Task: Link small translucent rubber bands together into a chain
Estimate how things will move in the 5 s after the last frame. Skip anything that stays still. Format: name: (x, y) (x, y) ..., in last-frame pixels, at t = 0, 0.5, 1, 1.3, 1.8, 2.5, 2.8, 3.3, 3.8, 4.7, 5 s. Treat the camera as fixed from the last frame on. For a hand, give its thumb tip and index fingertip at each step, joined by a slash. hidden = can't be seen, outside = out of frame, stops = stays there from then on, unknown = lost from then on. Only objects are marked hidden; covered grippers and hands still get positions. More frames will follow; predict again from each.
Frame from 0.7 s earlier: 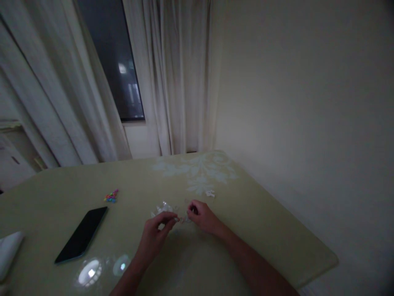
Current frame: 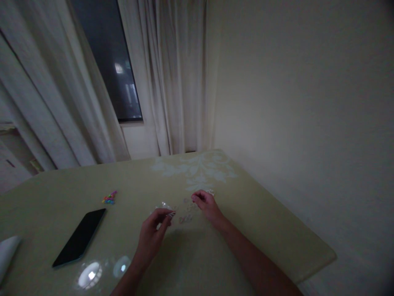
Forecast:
chain of translucent rubber bands: (173, 214) (162, 209) (158, 208) (154, 214) (156, 212) (157, 216) (160, 218) (165, 220) (175, 221) (167, 214) (169, 217)
left hand: (171, 215)/(172, 213) (162, 209)/(163, 207) (161, 207)/(160, 207) (160, 211)/(161, 212) (158, 211)/(158, 209) (158, 213)/(157, 213) (160, 217)/(160, 217) (165, 220)/(165, 219) (173, 222)/(176, 219) (167, 215)/(165, 213) (169, 218)/(169, 215)
right hand: (191, 197)/(192, 201) (189, 213)/(188, 211) (191, 214)/(190, 213) (182, 224)/(178, 222) (200, 201)/(193, 200) (213, 187)/(212, 188) (181, 234)/(183, 225) (176, 244)/(177, 240) (178, 219)/(179, 222) (173, 242)/(172, 238) (175, 237)/(173, 236)

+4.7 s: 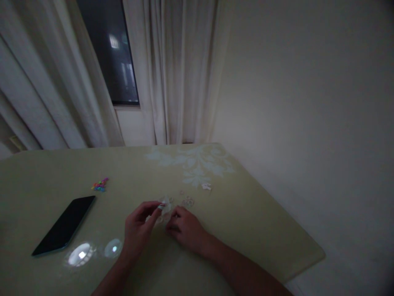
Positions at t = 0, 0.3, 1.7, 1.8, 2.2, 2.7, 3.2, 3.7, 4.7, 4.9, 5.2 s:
chain of translucent rubber bands: (161, 206) (164, 209) (163, 207) (166, 210) (170, 212) (167, 211) (166, 210) (170, 213) hidden hidden hidden
left hand: (162, 207)/(160, 205) (164, 210)/(164, 207) (164, 209)/(163, 207) (165, 211)/(166, 209) (169, 213)/(171, 210) (166, 211)/(166, 208) (165, 210)/(168, 207) (168, 213)/(170, 211) (160, 203)/(165, 206) (161, 203)/(165, 208) (159, 205)/(168, 207)
right hand: (166, 233)/(165, 229) (168, 228)/(166, 228) (176, 223)/(173, 223) (176, 217)/(173, 219) (173, 210)/(174, 212) (177, 216)/(177, 215) (178, 213)/(179, 213) (175, 206)/(178, 212) (180, 197)/(182, 199) (183, 194)/(185, 196) (181, 207)/(181, 205)

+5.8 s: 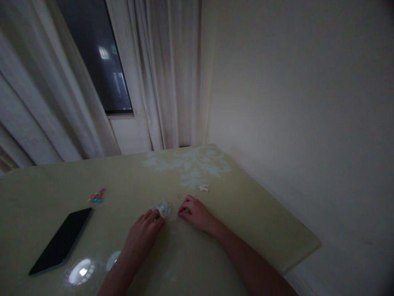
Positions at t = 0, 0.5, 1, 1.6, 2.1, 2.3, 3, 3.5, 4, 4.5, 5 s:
chain of translucent rubber bands: hidden hidden hidden (168, 218) (171, 215) (171, 218) (171, 217) (167, 215) (158, 214) (160, 209) (163, 208)
left hand: (158, 224)/(164, 225) (155, 229)/(158, 235) (167, 222)/(165, 229) (169, 218)/(168, 225) (173, 217)/(171, 225) (172, 216)/(170, 224) (171, 216)/(171, 225) (168, 213)/(165, 213) (158, 208)/(157, 205) (161, 208)/(159, 204) (165, 210)/(161, 205)
right hand: (180, 214)/(179, 213) (182, 207)/(180, 207) (172, 219)/(171, 213) (171, 219)/(171, 219) (174, 215)/(175, 213) (173, 217)/(174, 215) (173, 217)/(174, 215) (171, 218)/(171, 216) (165, 226)/(166, 224) (175, 209)/(172, 206) (176, 210)/(176, 208)

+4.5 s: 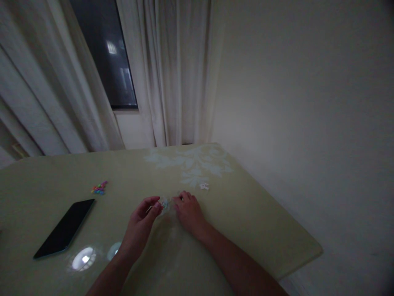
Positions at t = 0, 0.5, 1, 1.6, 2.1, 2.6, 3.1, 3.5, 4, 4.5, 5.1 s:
chain of translucent rubber bands: (159, 205) (162, 204) (164, 206) (169, 207) (168, 210) (164, 209) (166, 208) (166, 207) (168, 207) (169, 206) (164, 208)
left hand: (161, 204)/(159, 200) (164, 206)/(161, 201) (165, 206)/(165, 204) (170, 210)/(170, 206) (169, 210)/(165, 209) (166, 208)/(164, 206) (166, 207)/(166, 203) stops
right hand: (175, 205)/(172, 202) (175, 206)/(175, 205) (176, 202)/(175, 204) (173, 206)/(171, 208) (172, 209)/(170, 211) (184, 193)/(183, 196) (184, 201)/(182, 201) (188, 201)/(187, 201) (182, 202)/(181, 202) (177, 201)/(176, 203) (186, 192)/(186, 193)

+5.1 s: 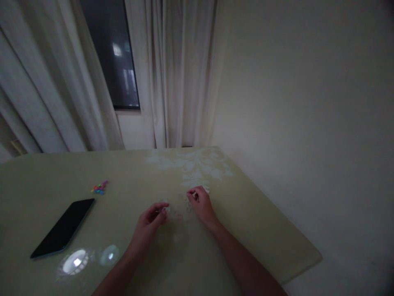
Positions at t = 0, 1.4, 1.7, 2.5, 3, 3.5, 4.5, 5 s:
right hand: (187, 195)/(186, 196) (187, 200)/(186, 201) (187, 201)/(186, 201) (171, 211)/(171, 212) (172, 211)/(170, 211) (194, 203)/(193, 202) (175, 213)/(175, 212) (173, 212)/(174, 211)

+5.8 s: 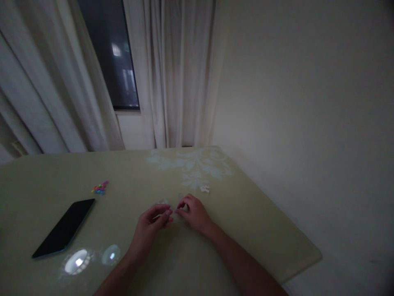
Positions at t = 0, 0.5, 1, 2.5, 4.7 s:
left hand: (171, 212)/(170, 210) (170, 211)/(169, 207) (170, 211)/(167, 205) (146, 213)/(157, 202) (168, 228)/(175, 232)
right hand: (176, 211)/(177, 210) (177, 209)/(176, 211) (180, 204)/(179, 206) (165, 222)/(163, 214) (192, 200)/(190, 201)

